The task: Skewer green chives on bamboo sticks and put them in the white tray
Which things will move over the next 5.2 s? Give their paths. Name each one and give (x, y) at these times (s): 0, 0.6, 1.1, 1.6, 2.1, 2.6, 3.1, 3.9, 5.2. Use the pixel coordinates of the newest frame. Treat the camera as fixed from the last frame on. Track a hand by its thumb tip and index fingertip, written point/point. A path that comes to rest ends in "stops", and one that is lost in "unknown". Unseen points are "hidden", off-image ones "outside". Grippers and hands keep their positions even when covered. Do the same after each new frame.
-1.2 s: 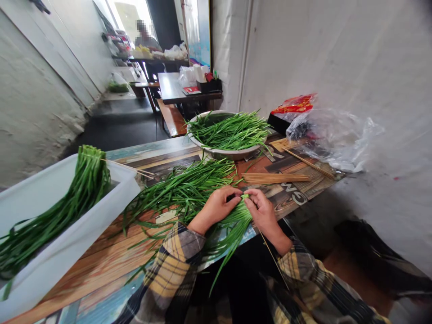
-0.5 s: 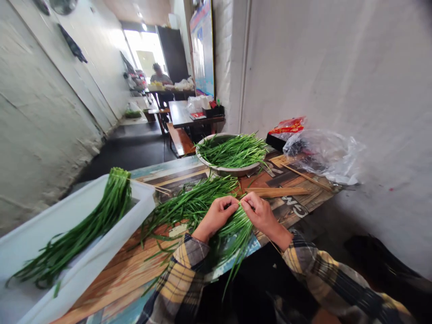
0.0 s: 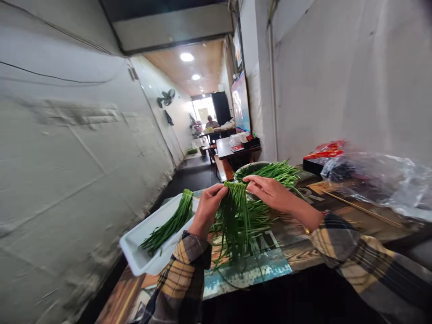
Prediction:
green chives on a bamboo skewer: (236, 214) (241, 209) (239, 214) (242, 222) (244, 228) (247, 228) (248, 232) (234, 187) (181, 215)
left hand: (230, 189)/(232, 192) (217, 200)/(212, 196) (239, 190)/(242, 189) (234, 195)/(242, 198) (238, 200)/(245, 207) (250, 210)/(253, 200) (254, 212)/(252, 209) (241, 217)/(214, 190) (179, 220)/(175, 209)
right hand: (248, 188)/(242, 183) (261, 180)/(256, 182) (255, 187)/(253, 192) (252, 192)/(252, 198) (254, 197)/(258, 204) (259, 197)/(262, 205) (240, 200)/(239, 196) (235, 161)/(238, 158) (196, 201)/(193, 200)

